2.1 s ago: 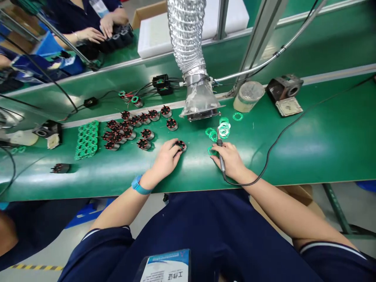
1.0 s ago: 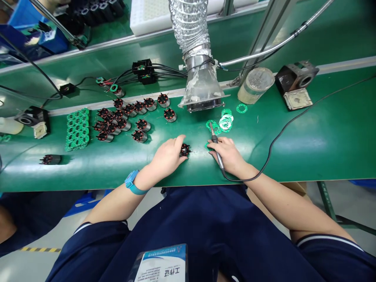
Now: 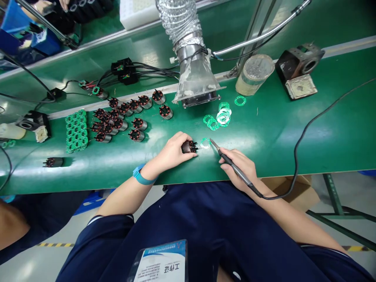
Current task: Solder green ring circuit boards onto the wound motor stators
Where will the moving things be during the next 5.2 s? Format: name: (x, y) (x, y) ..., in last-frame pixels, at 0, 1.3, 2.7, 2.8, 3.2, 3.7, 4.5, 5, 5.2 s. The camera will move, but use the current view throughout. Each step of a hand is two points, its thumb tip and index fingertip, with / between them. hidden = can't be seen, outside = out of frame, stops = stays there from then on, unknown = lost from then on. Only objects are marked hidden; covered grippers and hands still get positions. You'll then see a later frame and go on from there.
soldering iron: (231, 164) (231, 164) (234, 145) (234, 144) (208, 146) (211, 146) (215, 143) (217, 147) (214, 146)
wound motor stator: (189, 146) (193, 146) (200, 147) (199, 146) (201, 147) (195, 150) (200, 147) (199, 149) (198, 149)
green ring circuit board: (206, 143) (206, 143) (212, 140) (211, 138) (201, 144) stops
left hand: (196, 155)/(192, 143) (199, 153)/(196, 142) (206, 158)/(200, 140) (204, 155)/(198, 139) (203, 153)/(195, 141) (205, 155)/(194, 143) (205, 155)/(202, 145) (205, 155)/(199, 143) (204, 155)/(200, 141)
right hand: (223, 167)/(220, 149) (218, 160)/(214, 154) (217, 142)/(223, 139) (217, 143)/(225, 138) (199, 149)/(195, 144) (200, 152)/(200, 149) (200, 153)/(202, 140) (201, 155)/(205, 147) (201, 154)/(203, 148)

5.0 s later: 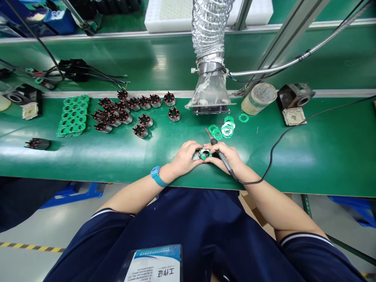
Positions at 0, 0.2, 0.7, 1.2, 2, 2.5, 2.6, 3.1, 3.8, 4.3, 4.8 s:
soldering iron: (221, 155) (219, 154) (225, 153) (221, 156) (237, 168) (233, 175) (233, 175) (239, 165) (221, 157) stops
left hand: (207, 161)/(203, 149) (207, 162)/(205, 147) (209, 165)/(205, 147) (201, 148)/(198, 149) (202, 146)/(203, 149) (203, 145)/(204, 149) (203, 145)/(204, 149) (202, 146)/(204, 149) (206, 148)/(199, 150) (203, 147)/(201, 151) (199, 159)/(204, 148)
right hand: (205, 160)/(210, 154) (205, 159)/(207, 154) (208, 160)/(213, 148) (203, 162)/(209, 150) (229, 171)/(228, 151) (218, 167)/(218, 158) (217, 167)/(217, 158) (227, 162)/(230, 144) (207, 159)/(207, 149) (206, 157)/(208, 153) (204, 159)/(208, 149)

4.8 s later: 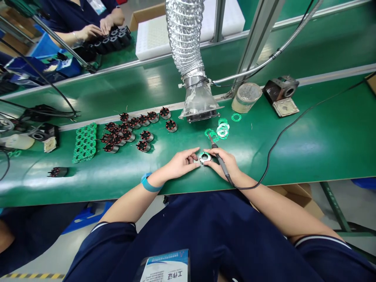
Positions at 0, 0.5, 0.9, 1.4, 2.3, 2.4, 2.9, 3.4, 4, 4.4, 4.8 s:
soldering iron: (220, 159) (216, 164) (218, 165) (233, 174) (232, 176) (234, 176) (222, 159) (218, 161) (215, 160) (214, 161) (209, 165)
left hand: (199, 164)/(203, 153) (200, 156)/(200, 158) (200, 157)/(198, 160) (200, 157)/(198, 159) (201, 156)/(198, 159) (201, 156)/(198, 159) (202, 158)/(198, 158) (201, 160)/(197, 161) (198, 166)/(201, 155) (201, 156)/(199, 157) (202, 158)/(197, 160)
right hand: (205, 163)/(207, 152) (206, 166)/(202, 158) (208, 172)/(212, 148) (215, 169)/(210, 162) (215, 170)/(209, 165) (217, 170)/(211, 163) (209, 159)/(204, 152) (206, 163)/(202, 157) (204, 162)/(202, 152) (203, 162)/(202, 151) (203, 167)/(195, 160)

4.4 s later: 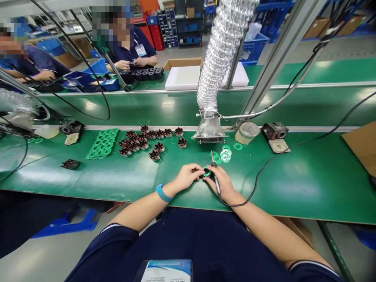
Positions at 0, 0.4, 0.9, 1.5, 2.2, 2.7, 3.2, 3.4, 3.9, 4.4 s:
soldering iron: (216, 179) (212, 181) (220, 179) (229, 186) (230, 179) (215, 173) (216, 174) (215, 174) (215, 174) (219, 177)
left hand: (205, 172)/(203, 173) (206, 174)/(201, 175) (202, 170)/(199, 171) (202, 169)/(200, 170) (201, 169)/(199, 170) (201, 170)/(199, 175) (202, 172)/(199, 174) (202, 173)/(199, 174) (199, 176)/(199, 178) (209, 193)/(203, 168)
right hand: (206, 178)/(207, 168) (206, 183)/(200, 173) (212, 186)/(216, 161) (214, 178)/(212, 173) (216, 176)/(215, 165) (205, 175)/(203, 166) (205, 176)/(203, 167) (206, 177)/(203, 168) (206, 178)/(203, 168) (207, 179)/(207, 167)

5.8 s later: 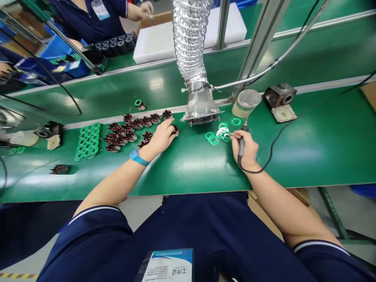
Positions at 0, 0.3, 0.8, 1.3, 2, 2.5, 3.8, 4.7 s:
soldering iron: (241, 143) (223, 155) (218, 160) (216, 161) (235, 175) (232, 175) (237, 174) (231, 159)
wound motor stator: (175, 130) (185, 151) (185, 158) (190, 160) (194, 158) (195, 157) (195, 157) (205, 161)
green ring circuit board: (226, 136) (210, 155) (209, 157) (209, 157) (209, 156) (209, 156) (209, 156) (212, 159)
left hand: (176, 136)/(176, 134) (192, 156)/(186, 146) (190, 164)/(186, 152) (194, 167)/(192, 157) (199, 163)/(197, 152) (200, 163)/(197, 153) (200, 164)/(198, 153) (208, 168)/(207, 155)
right hand: (232, 137)/(233, 133) (215, 155)/(213, 151) (208, 162)/(208, 155) (207, 162)/(205, 155) (222, 170)/(220, 161) (218, 169)/(214, 164) (223, 169)/(222, 159) (216, 156)/(220, 149)

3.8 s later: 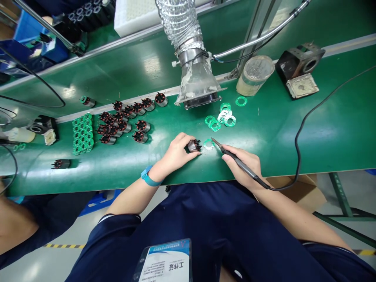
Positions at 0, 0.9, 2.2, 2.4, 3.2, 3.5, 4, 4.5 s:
soldering iron: (240, 163) (234, 147) (220, 146) (224, 145) (222, 152) (221, 148) (217, 146) (223, 155)
wound motor stator: (193, 146) (204, 149) (199, 150) (204, 150) (206, 149) (206, 149) (202, 147) (201, 147)
left hand: (199, 153)/(197, 141) (208, 157)/(206, 143) (207, 155)/(201, 143) (208, 155)/(204, 142) (201, 147)/(199, 150) (199, 147)/(197, 148) (194, 142)/(197, 143) (195, 142)/(196, 145)
right hand: (225, 158)/(223, 147) (216, 144)/(221, 136) (203, 157)/(202, 142) (205, 155)/(208, 138) (205, 155)/(208, 144) (203, 155)/(205, 143) (202, 153)/(200, 139) (210, 154)/(211, 134)

